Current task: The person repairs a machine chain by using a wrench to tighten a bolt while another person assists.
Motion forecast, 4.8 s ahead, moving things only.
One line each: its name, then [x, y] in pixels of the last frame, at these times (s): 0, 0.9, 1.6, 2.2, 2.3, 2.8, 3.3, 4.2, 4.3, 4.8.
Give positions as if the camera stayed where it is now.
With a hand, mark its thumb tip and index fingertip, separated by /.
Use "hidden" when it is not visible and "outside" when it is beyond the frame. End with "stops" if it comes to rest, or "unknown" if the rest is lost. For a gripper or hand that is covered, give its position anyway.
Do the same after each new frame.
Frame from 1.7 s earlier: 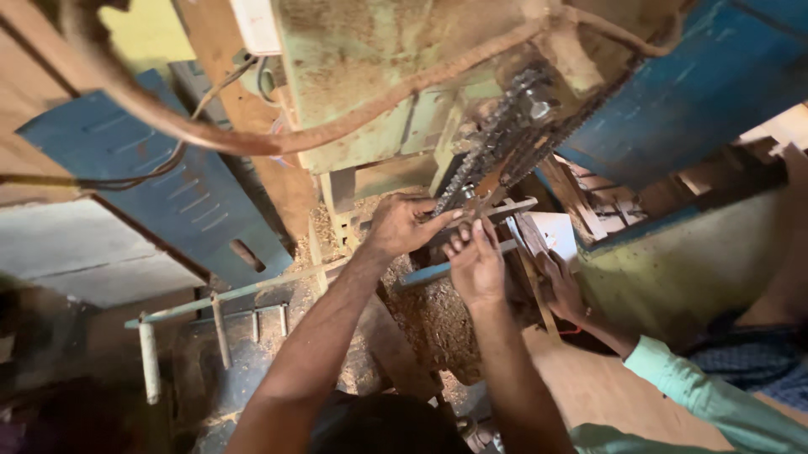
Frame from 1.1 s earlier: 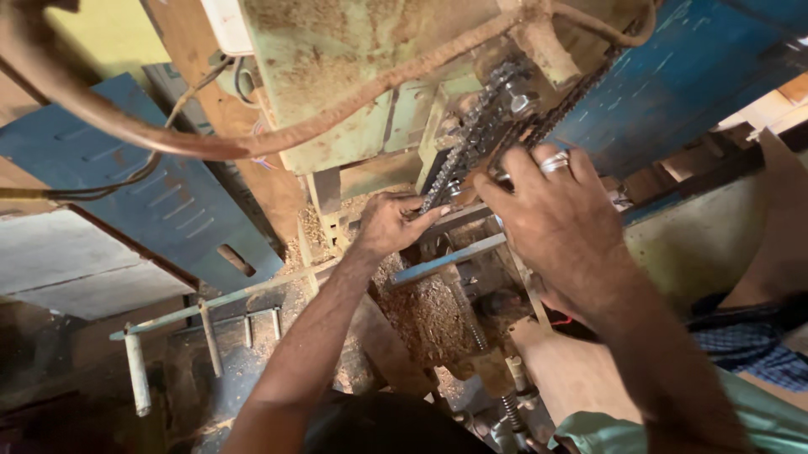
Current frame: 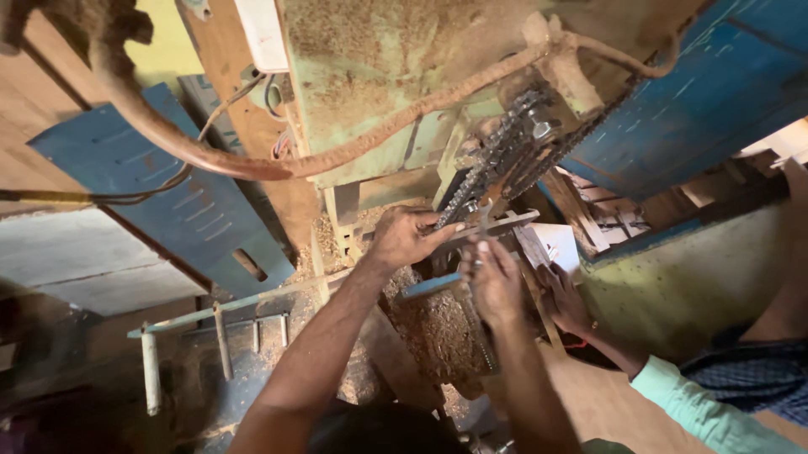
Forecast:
small silver wrench: [481, 227] [479, 205] [466, 237] [509, 207] [501, 201] [494, 200] [480, 233] [488, 208] [493, 202] [475, 225]
right hand: [483, 250]/[473, 241] [517, 221]/[506, 197] [463, 259]/[454, 247] [543, 228]/[520, 195] [536, 227]/[510, 197] [526, 214]/[512, 192] [481, 250]/[474, 242] [536, 239]/[493, 204] [532, 239]/[501, 201] [512, 219]/[500, 200]

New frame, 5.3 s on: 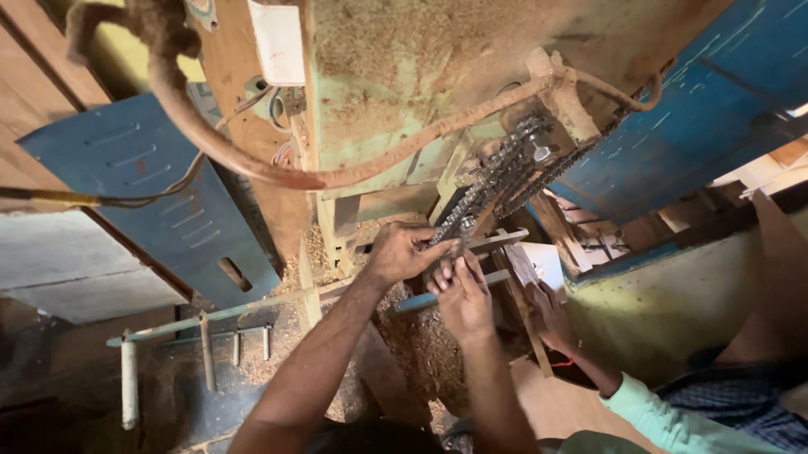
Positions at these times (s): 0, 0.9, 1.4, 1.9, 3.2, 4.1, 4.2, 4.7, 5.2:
small silver wrench: [460, 248] [473, 239] [481, 234] [505, 222] [515, 221] hidden hidden hidden hidden
left hand: [451, 244]/[440, 234] [452, 250]/[438, 233] [451, 248]/[437, 235] [450, 244]/[434, 229] [449, 245]/[434, 232] [441, 239]/[435, 233] [442, 238]/[444, 231] [437, 243]/[435, 236] [435, 253]/[425, 226]
right hand: [461, 265]/[453, 256] [529, 247]/[501, 217] [483, 248]/[477, 240] [549, 250]/[542, 231] [536, 233]/[532, 221] [466, 254]/[472, 240] [449, 264]/[455, 241] [432, 251]/[460, 241] [442, 235]/[460, 226]

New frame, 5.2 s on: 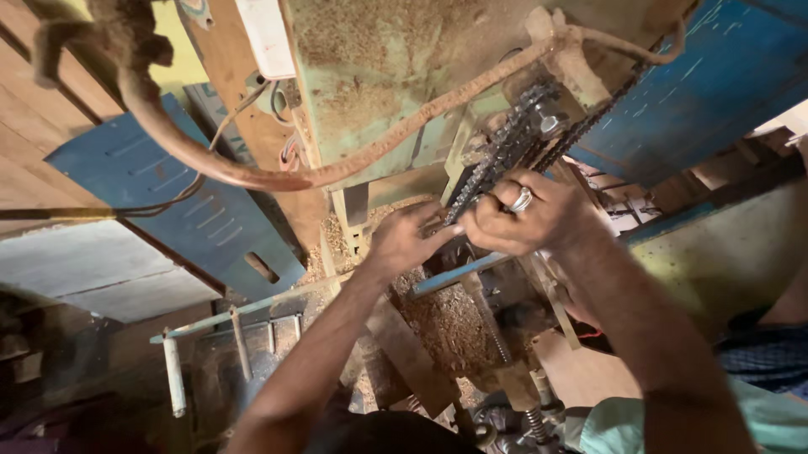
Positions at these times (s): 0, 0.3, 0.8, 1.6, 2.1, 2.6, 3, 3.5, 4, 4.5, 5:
small silver wrench: hidden [507, 209] hidden hidden hidden [537, 215] [523, 214] [520, 215] [517, 216] [513, 217] [490, 222]
left hand: [453, 235]/[442, 208] [460, 234]/[446, 200] [532, 256]/[565, 144] [574, 207]/[582, 204] [541, 279]/[606, 180] [436, 264]/[446, 266] [479, 254]/[479, 233] [488, 220]/[495, 216] [476, 240]/[485, 244] [482, 261]/[482, 244] [487, 257]/[486, 238]
right hand: [457, 217]/[476, 206] [461, 201]/[514, 178] [482, 182]/[504, 154] [482, 173]/[499, 155] [490, 189]/[506, 173] [531, 215]/[538, 208] [538, 229]/[536, 214] [528, 215]/[514, 191] [496, 222]/[491, 210] [551, 223]/[538, 198] [506, 242]/[505, 229]

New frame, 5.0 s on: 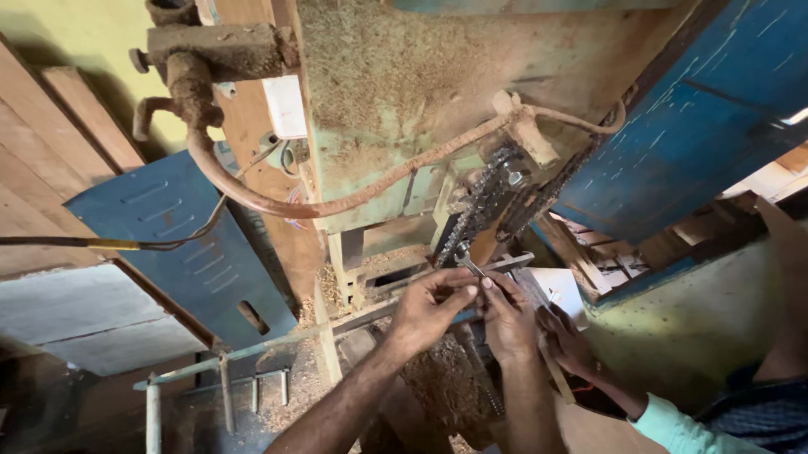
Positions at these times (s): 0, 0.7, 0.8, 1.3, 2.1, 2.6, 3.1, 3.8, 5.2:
small silver wrench: [475, 267] [477, 263] [475, 264] [473, 247] [470, 238] [466, 222] hidden hidden [422, 417]
left hand: [470, 299]/[470, 281] [445, 310]/[445, 295] [431, 308]/[432, 298] [340, 269]/[331, 251] [372, 220]/[365, 196] [363, 214]/[326, 166] [359, 211]/[307, 148] [344, 199]/[282, 143] outside
right hand: [489, 286]/[488, 274] [475, 266]/[467, 266] [467, 262]/[464, 261] [458, 249]/[477, 251] [446, 265]/[466, 272] [425, 252]/[470, 257] [415, 247]/[456, 265] [413, 260]/[429, 258] [435, 417]/[436, 400]

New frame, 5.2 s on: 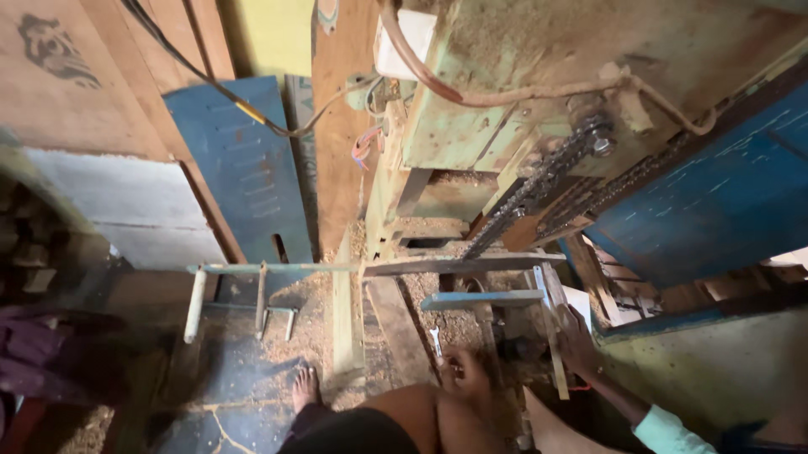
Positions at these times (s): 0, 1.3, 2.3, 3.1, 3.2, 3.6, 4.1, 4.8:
left hand: [364, 410]/[355, 390] [543, 166]/[519, 139] [534, 168]/[513, 152] [534, 191]/[503, 154] [499, 198]/[472, 167] [409, 275]/[402, 255] [394, 294]/[390, 282] [384, 307]/[378, 298]
right hand: [442, 360]/[445, 348] [550, 160]/[560, 151] [557, 165]/[566, 151] [549, 165]/[561, 153] [549, 167]/[562, 154] [558, 168]/[566, 159] [587, 169]/[591, 155] [551, 169]/[556, 152]

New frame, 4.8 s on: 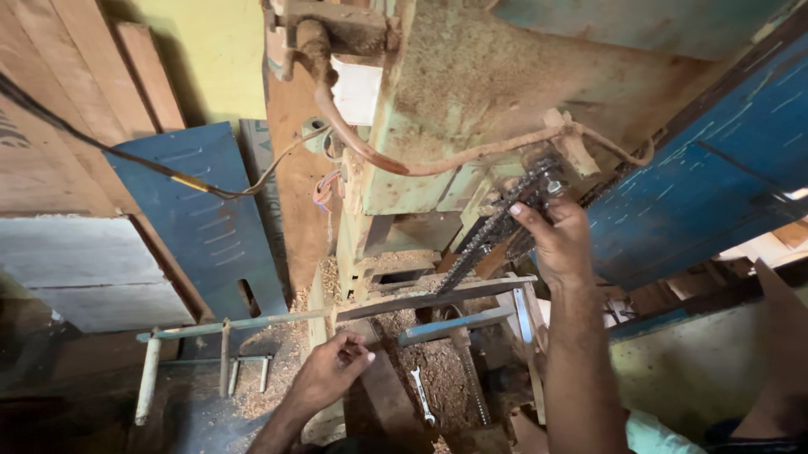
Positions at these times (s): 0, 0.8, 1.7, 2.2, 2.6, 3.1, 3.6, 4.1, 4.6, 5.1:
small silver wrench: [423, 396] [423, 396] [423, 396] [423, 396] [423, 396] [423, 396] [423, 396] [431, 385] [478, 291] [469, 278]
left hand: [369, 359]/[363, 349] [384, 376]/[379, 354] [450, 290]/[438, 276] stops
right hand: [518, 210]/[521, 194] [519, 212]/[525, 203] [520, 213]/[520, 201] [520, 214]/[524, 215] [519, 216]/[525, 215] [514, 212]/[521, 203] [435, 385]/[439, 382] [434, 395]/[440, 389] [483, 299]/[482, 291] [475, 287]/[470, 283]

